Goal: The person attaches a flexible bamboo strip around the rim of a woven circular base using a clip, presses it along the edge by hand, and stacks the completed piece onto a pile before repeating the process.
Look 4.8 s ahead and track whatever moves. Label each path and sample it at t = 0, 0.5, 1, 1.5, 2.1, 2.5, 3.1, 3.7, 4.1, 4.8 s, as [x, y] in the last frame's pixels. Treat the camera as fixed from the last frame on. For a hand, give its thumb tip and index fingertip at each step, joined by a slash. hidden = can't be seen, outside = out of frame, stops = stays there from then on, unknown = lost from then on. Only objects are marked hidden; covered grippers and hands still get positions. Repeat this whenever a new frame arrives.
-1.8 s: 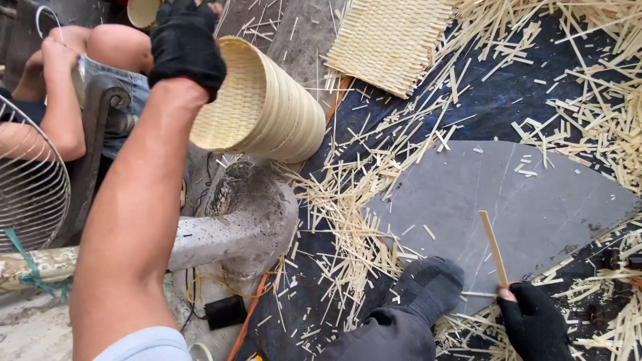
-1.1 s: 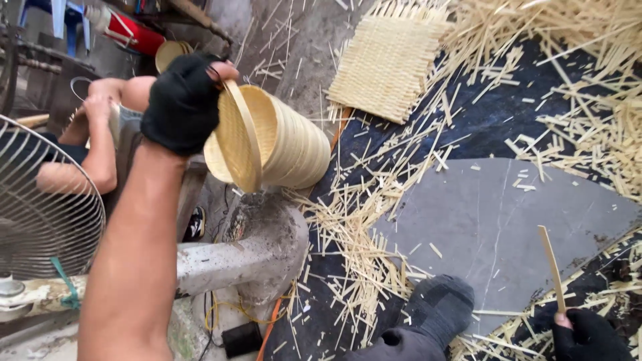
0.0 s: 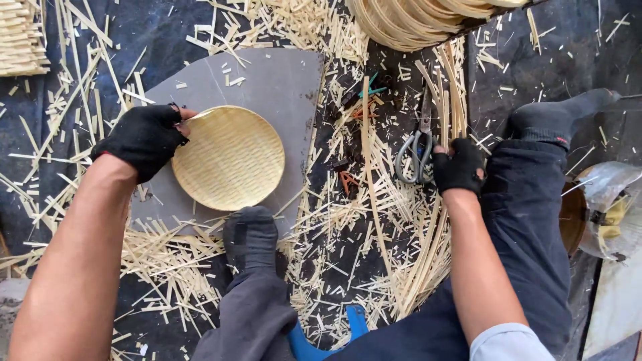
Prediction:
round woven bamboo tray: [228, 158] [240, 160] [241, 167] [241, 170] [246, 171] [248, 165] [251, 168] [252, 165] [251, 168] [244, 174]
long thin bamboo strip: [445, 125] [434, 140] [252, 96] [289, 123] [275, 116] [269, 122] [330, 144] [326, 142] [329, 143] [287, 139]
black binder clip: [340, 165] [340, 165] [340, 165] [340, 165] [340, 165] [340, 165] [340, 165] [340, 165] [342, 170] [296, 148]
left hand: [184, 135]/[194, 120] [200, 134]/[205, 131] [197, 147]/[204, 129] [199, 144]/[203, 139] [212, 142]/[215, 139] [218, 137]/[215, 132] [219, 140]/[216, 134] [219, 140]/[218, 136] [219, 142]/[217, 136] [215, 146]/[212, 138]
right hand: [440, 145]/[445, 146] [432, 157]/[436, 153] [272, 87]/[260, 85] [306, 122]/[298, 119] [287, 117]/[281, 115] [280, 126]/[280, 122] [371, 118]/[371, 115] [341, 199]/[345, 171] [350, 189]/[357, 167] [297, 149]/[292, 139]

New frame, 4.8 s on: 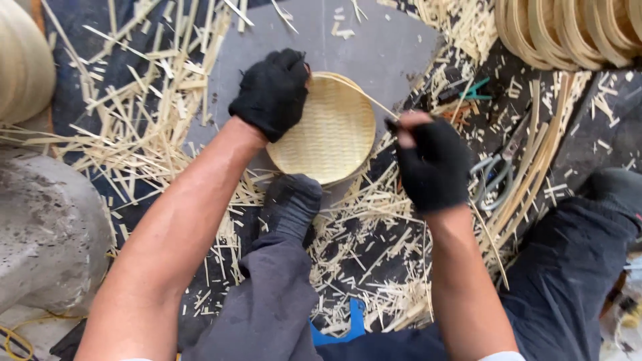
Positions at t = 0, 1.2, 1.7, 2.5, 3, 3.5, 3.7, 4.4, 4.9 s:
round woven bamboo tray: [321, 128] [319, 130] [340, 125] [324, 126] [341, 134] [339, 134] [335, 134] [324, 133] [323, 128]
long thin bamboo strip: [386, 110] hidden [468, 102] [371, 102] [340, 81] [375, 94] [379, 108] [338, 81] [373, 115]
black binder clip: [392, 125] [318, 74] [314, 82] hidden hidden hidden hidden [286, 171] [287, 168]
left hand: [303, 82]/[304, 72] [299, 85]/[303, 73] [308, 95]/[294, 65] [315, 81]/[318, 66] [311, 110]/[292, 89] [324, 81]/[326, 67] [327, 81]/[326, 71] [327, 85]/[323, 67] [324, 80]/[329, 64]
right hand: [404, 133]/[406, 120] [329, 77]/[322, 69] [377, 80]/[371, 75] [367, 113]/[370, 106] [355, 86]/[357, 84] [379, 99]/[384, 103] [384, 122]/[391, 118] [350, 89]/[353, 85] [374, 134]/[382, 122]

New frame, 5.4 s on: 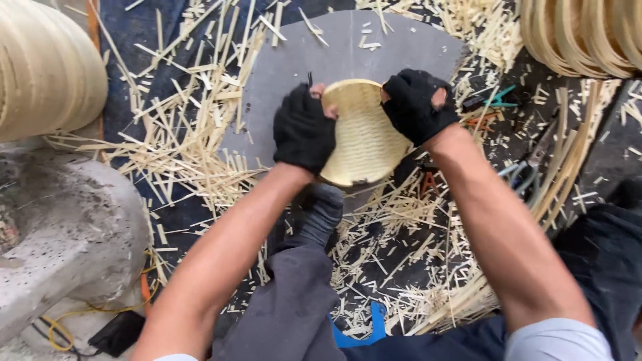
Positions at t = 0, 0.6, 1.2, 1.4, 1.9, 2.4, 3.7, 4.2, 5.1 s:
long thin bamboo strip: [361, 81] [387, 88] [371, 82] [357, 81] [374, 82] [346, 93] [359, 81] [359, 85] [353, 83]
black binder clip: [360, 183] [369, 178] [391, 169] [406, 147] [398, 134] hidden [388, 93] hidden hidden
left hand: [331, 107]/[320, 89] [348, 77]/[348, 67] [334, 92]/[336, 79] [330, 107]/[318, 91] [346, 85]/[344, 68] [334, 108]/[323, 96] [336, 90]/[332, 77] [338, 88]/[337, 76] [329, 98]/[334, 85]
right hand: [387, 87]/[395, 90] [402, 99]/[404, 99] [396, 103]/[401, 105] [382, 87]/[385, 84] [388, 103]/[398, 98] [367, 95]/[364, 89] [385, 99]/[392, 96] [383, 100]/[381, 85] [365, 87]/[376, 88]

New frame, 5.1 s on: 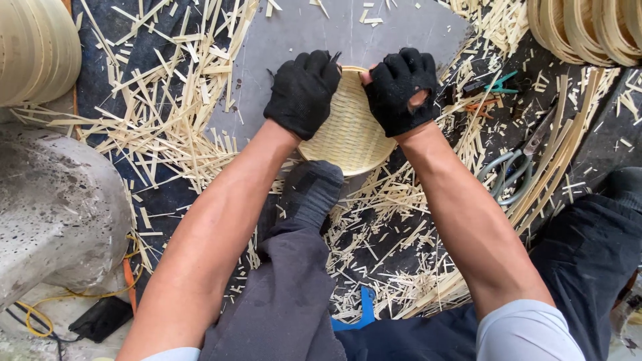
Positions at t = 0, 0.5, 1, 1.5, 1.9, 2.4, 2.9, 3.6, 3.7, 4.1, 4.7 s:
round woven bamboo tray: [348, 120] [347, 122] [345, 120] [354, 117] [350, 115] [350, 110] [361, 115] [356, 116] [357, 118] [357, 119] [366, 124]
long thin bamboo strip: [353, 68] [359, 70] [346, 68] [345, 66] [343, 63] [359, 53] [360, 68] [354, 71] [360, 74] [353, 81] [362, 83]
black binder clip: hidden [390, 84] [360, 68] [368, 68] [367, 65] [406, 97] [403, 118] [399, 149] [398, 154] [384, 153] [380, 161]
left hand: [327, 84]/[333, 70] [338, 76]/[331, 68] [338, 73]/[331, 65] [321, 94]/[325, 69] [313, 151]/[306, 81] [310, 74]/[316, 58] [340, 75]/[345, 65] [334, 80]/[337, 66] [333, 80]/[335, 62] [346, 93]/[349, 78] [348, 90]/[352, 72]
right hand: [366, 73]/[377, 75] [378, 96]/[395, 73] [368, 73]/[361, 63] [398, 141]/[406, 93] [383, 153]/[393, 86] [425, 121]/[432, 107] [384, 70]/[382, 75] [371, 75]/[367, 69] [388, 78]/[380, 72] [364, 80]/[364, 66] [374, 89]/[372, 74]

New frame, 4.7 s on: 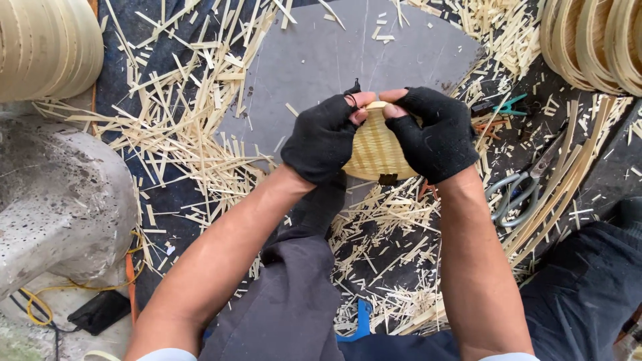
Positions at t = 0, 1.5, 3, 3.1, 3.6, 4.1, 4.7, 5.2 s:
round woven bamboo tray: [377, 143] [362, 136] [369, 155] [371, 151] [371, 125] [374, 131] [376, 123] [435, 115]
long thin bamboo strip: [376, 104] [366, 100] [362, 135] [366, 128] [377, 74] [386, 82] [420, 81] [516, 80]
black binder clip: [388, 179] hidden [382, 144] [387, 135] [410, 85] [418, 95] [445, 99] hidden
left hand: [362, 110]/[367, 93] [347, 105]/[350, 87] [346, 143]/[358, 122] [354, 132]/[362, 115] [342, 100]/[342, 71] [331, 154]/[360, 81] [332, 137]/[337, 88] [324, 125]/[330, 99]
right hand: [387, 111]/[386, 97] [387, 105]/[384, 95] [399, 148]/[391, 133] [402, 143]/[395, 126] [415, 112]/[421, 90] [392, 179]/[432, 119] [416, 126]/[450, 112] [540, 132]/[560, 109]

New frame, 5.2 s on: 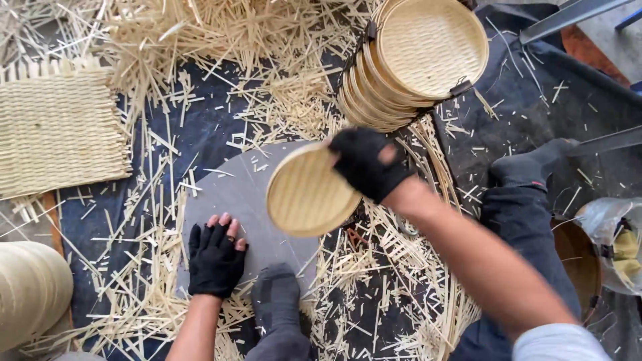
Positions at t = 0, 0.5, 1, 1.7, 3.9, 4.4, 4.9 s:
round woven bamboo tray: [314, 190] [412, 25] [419, 38] [416, 69] stops
round woven bamboo tray: hidden hidden hidden hidden [146, 248] [251, 208] [242, 217]
long thin bamboo strip: [301, 150] [364, 23] [379, 48] hidden hidden hidden hidden
long thin bamboo strip: [441, 186] [441, 186] [441, 186] [422, 178] [406, 166] [419, 177] [388, 248]
left hand: [240, 239]/[235, 221] [242, 239]/[235, 219] [241, 236]/[235, 217] [231, 238]/[227, 221] [61, 226]/[66, 213] [219, 184]/[217, 175] [209, 193]/[212, 190]
right hand: [338, 164]/[333, 149] outside [385, 22]/[372, 24] [427, 189]/[432, 187] [433, 193]/[433, 192] [428, 194]/[428, 183] [430, 190]/[431, 186]

